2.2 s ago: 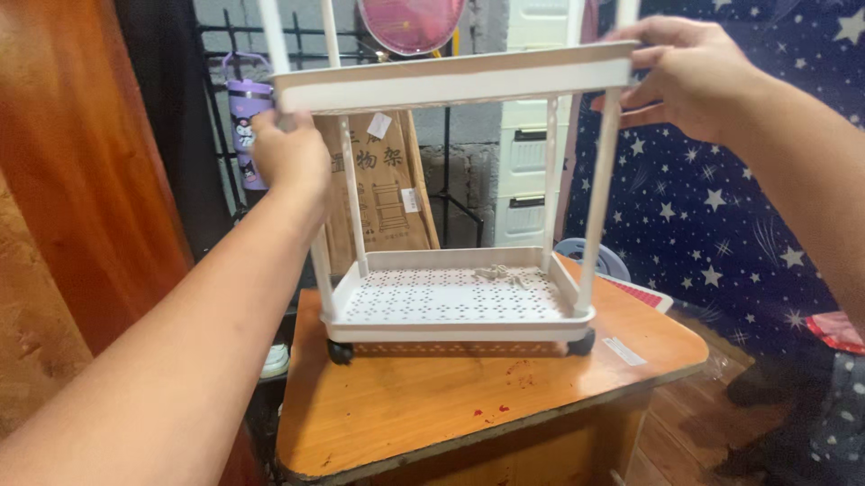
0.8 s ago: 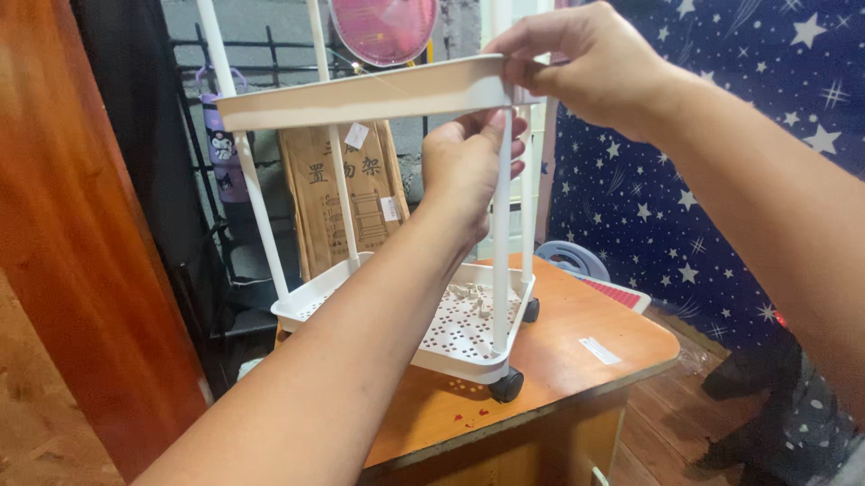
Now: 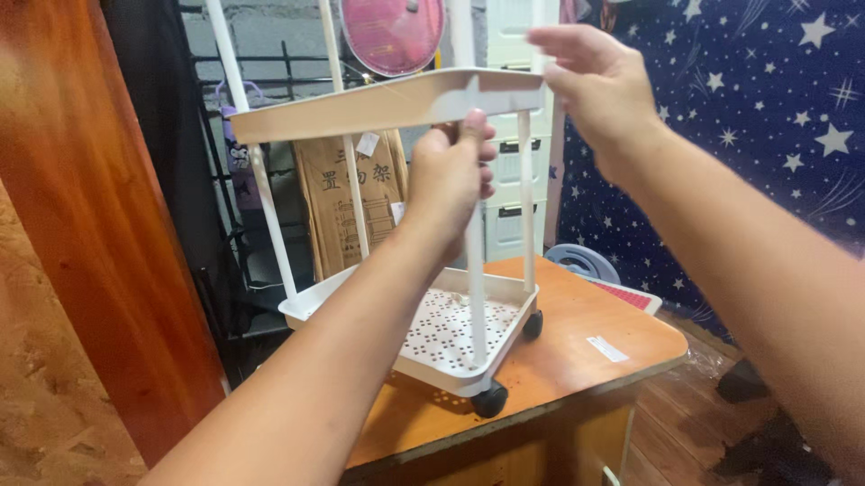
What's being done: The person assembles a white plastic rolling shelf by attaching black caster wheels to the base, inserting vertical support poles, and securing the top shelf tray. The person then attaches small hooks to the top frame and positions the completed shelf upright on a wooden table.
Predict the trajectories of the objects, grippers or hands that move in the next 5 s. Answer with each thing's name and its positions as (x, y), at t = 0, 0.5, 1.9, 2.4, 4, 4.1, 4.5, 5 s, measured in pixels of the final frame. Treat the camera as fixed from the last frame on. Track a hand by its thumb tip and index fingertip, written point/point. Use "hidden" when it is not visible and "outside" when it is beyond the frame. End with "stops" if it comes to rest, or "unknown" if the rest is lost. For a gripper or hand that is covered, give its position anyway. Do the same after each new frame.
white three-tier rolling shelf: (403, 155) (401, 146) (403, 160) (393, 153) (470, 150) (478, 153) (503, 142) (528, 143)
left hand: (475, 110)/(489, 136) (558, 172)/(563, 133) (545, 122)/(541, 117) (541, 119)/(540, 122) (502, 118)/(502, 67) (493, 112)/(513, 57) (330, 96)/(318, 59) (443, 119)/(444, 85)
right hand: (539, 74)/(526, 34) (540, 68)/(532, 62) (552, 77)/(540, 89) (548, 89)/(539, 76) unknown

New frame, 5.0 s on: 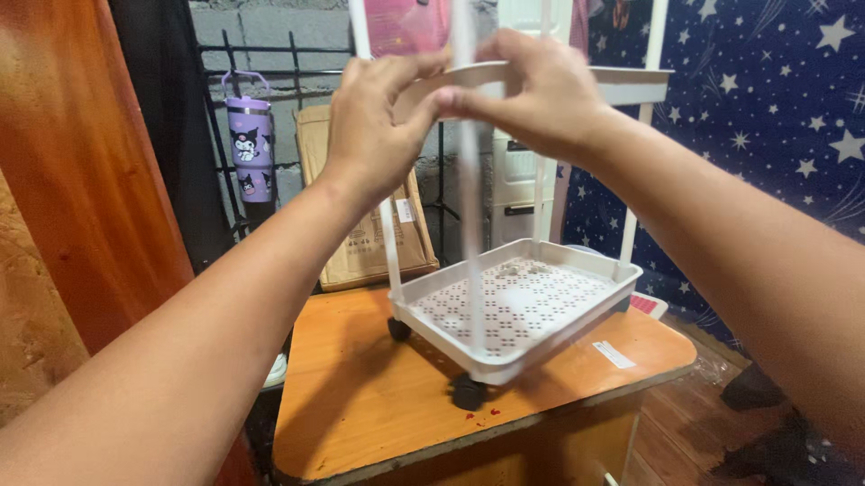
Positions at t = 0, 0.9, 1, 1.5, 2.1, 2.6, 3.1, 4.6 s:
white three-tier rolling shelf: (511, 132) (509, 139) (506, 137) (501, 131) (501, 128) (470, 131) (469, 132) (465, 161)
left hand: (429, 108)/(429, 75) (372, 122)/(381, 112) (375, 92)/(387, 92) (391, 83)/(378, 88) (547, 151)/(442, 68) (366, 148)/(317, 57) (345, 174)/(298, 96) (477, 346)/(455, 368)
right hand: (453, 110)/(484, 78) (538, 94)/(559, 101) (531, 97)/(559, 99) (487, 136)/(544, 87) (573, 76)/(591, 79) (576, 68)/(604, 81) (559, 135)/(583, 78) (498, 300)/(515, 293)

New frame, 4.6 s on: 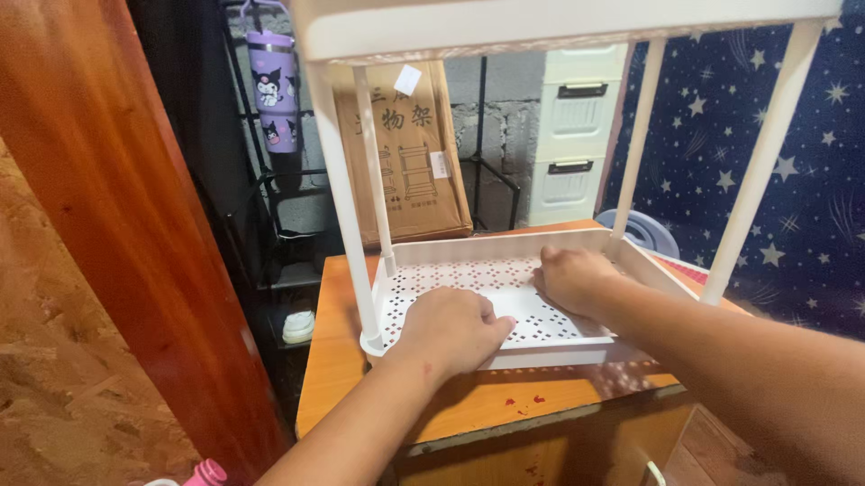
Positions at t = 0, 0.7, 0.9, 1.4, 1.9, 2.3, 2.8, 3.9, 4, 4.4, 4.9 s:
white three-tier rolling shelf: (527, 115) (521, 109) (521, 109) (521, 109) (521, 109) (521, 109) (521, 109) (523, 20) (524, 18) (519, 18) (516, 22)
small white plastic hook: hidden hidden hidden hidden (534, 297) (537, 267) (541, 219) outside outside outside outside
left hand: (512, 323)/(486, 343) (468, 256)/(507, 265) (478, 272)/(509, 268) (490, 268)/(496, 271) (480, 342)/(450, 319) (465, 348)/(447, 340) (471, 215)/(453, 227) (465, 49)/(472, 33) (467, 50)/(472, 31) (464, 53)/(471, 18) (465, 50)/outside
right hand: (534, 274)/(553, 267) (506, 235)/(500, 252) (509, 227)/(501, 249) (528, 262)/(518, 276) (533, 280)/(528, 295) (537, 271)/(532, 283) (534, 216)/(521, 218) outside outside outside outside

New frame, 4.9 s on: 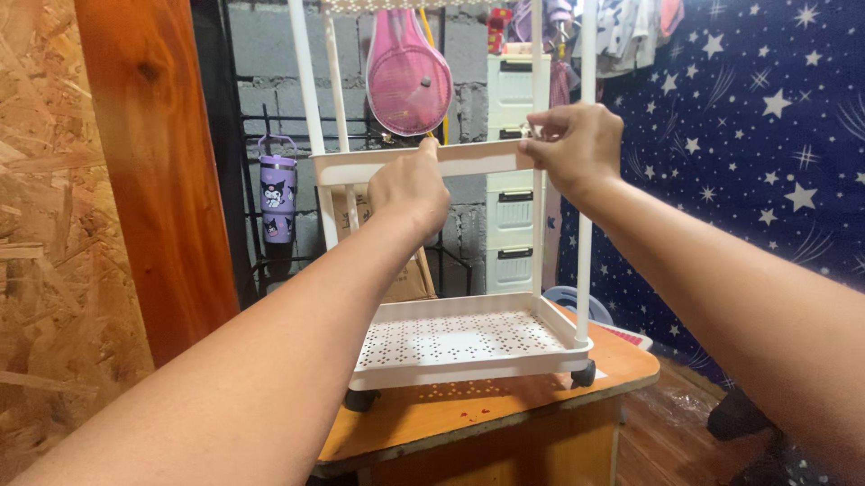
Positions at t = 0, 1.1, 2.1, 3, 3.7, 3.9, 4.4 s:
small white plastic hook: (530, 134) (523, 150) stops
small white plastic hook: hidden hidden (468, 161) (496, 150) stops
small white plastic hook: hidden hidden hidden hidden (435, 255) (436, 251) (460, 222)
left hand: (422, 178)/(426, 143) (468, 148)/(459, 177) (464, 152)/(462, 165) (431, 177)/(439, 138) (421, 218)/(445, 235) (430, 224)/(448, 232) (448, 216)/(457, 212)
right hand: (521, 138)/(531, 113) (489, 182)/(471, 196) (474, 167)/(468, 157) (497, 167)/(502, 137) (441, 258)/(447, 254) (442, 253)/(442, 251) (470, 222)/(465, 218)

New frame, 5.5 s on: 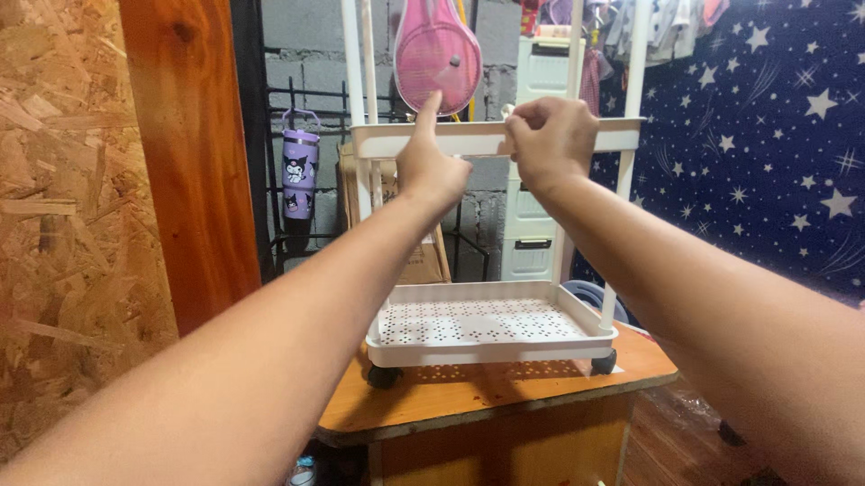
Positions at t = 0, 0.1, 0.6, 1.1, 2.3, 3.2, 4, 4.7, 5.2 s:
small white plastic hook: (508, 112) (508, 113) (511, 118) (510, 142) stops
small white plastic hook: hidden hidden hidden (456, 184) (472, 187) (486, 125) (482, 133) (477, 139) (455, 154)
left hand: (464, 164)/(439, 93) (450, 163)/(436, 108) (440, 168)/(445, 109) (469, 184)/(450, 157) (465, 183)/(469, 174) (422, 165)/(433, 116) (420, 200)/(458, 129) (428, 210)/(477, 126) (430, 179)/(421, 113)
right hand: (512, 116)/(514, 116) (508, 116)/(512, 114) (507, 133)/(505, 141) (511, 185)/(518, 175) (477, 200)/(483, 191) (480, 141)/(485, 136) (522, 179)/(535, 155) (538, 160)/(557, 115) (588, 146)/(595, 106)

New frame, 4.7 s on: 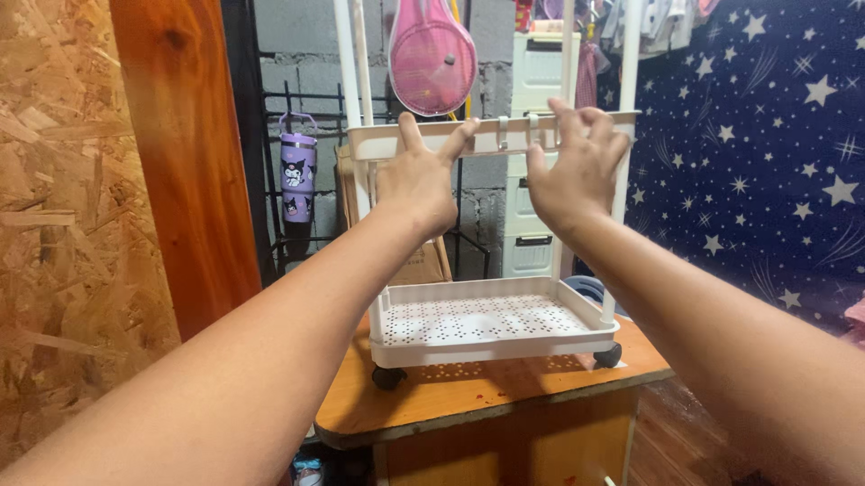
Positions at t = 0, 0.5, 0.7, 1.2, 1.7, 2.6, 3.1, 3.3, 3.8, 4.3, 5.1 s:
white three-tier rolling shelf: (489, 146) (489, 146) (489, 146) (489, 146) (489, 146) (489, 146) (489, 146) (494, 171) (466, 173) (472, 183) (518, 172)
small white plastic hook: (534, 128) (534, 128) (538, 128) (550, 142) (572, 168) stops
small white plastic hook: (472, 134) (447, 148) (430, 158) stops
left hand: (426, 207)/(474, 122) (428, 177)/(416, 109) (475, 187)/(480, 100) (471, 186)/(485, 110) (436, 230)/(456, 202) (399, 429)/(396, 340) (377, 230)/(352, 218) (375, 224)/(375, 224) (346, 247)/(347, 244) (354, 255)/(354, 261) (390, 252)/(393, 247)
right hand: (536, 155)/(555, 109) (587, 139)/(594, 98) (546, 144)/(529, 101) (543, 170)/(540, 115) (547, 208)/(547, 168) (662, 348)/(650, 314) (608, 230)/(645, 209) (592, 223)/(593, 226) (562, 238)/(564, 255) (564, 253)/(569, 260) (610, 247)/(613, 260)

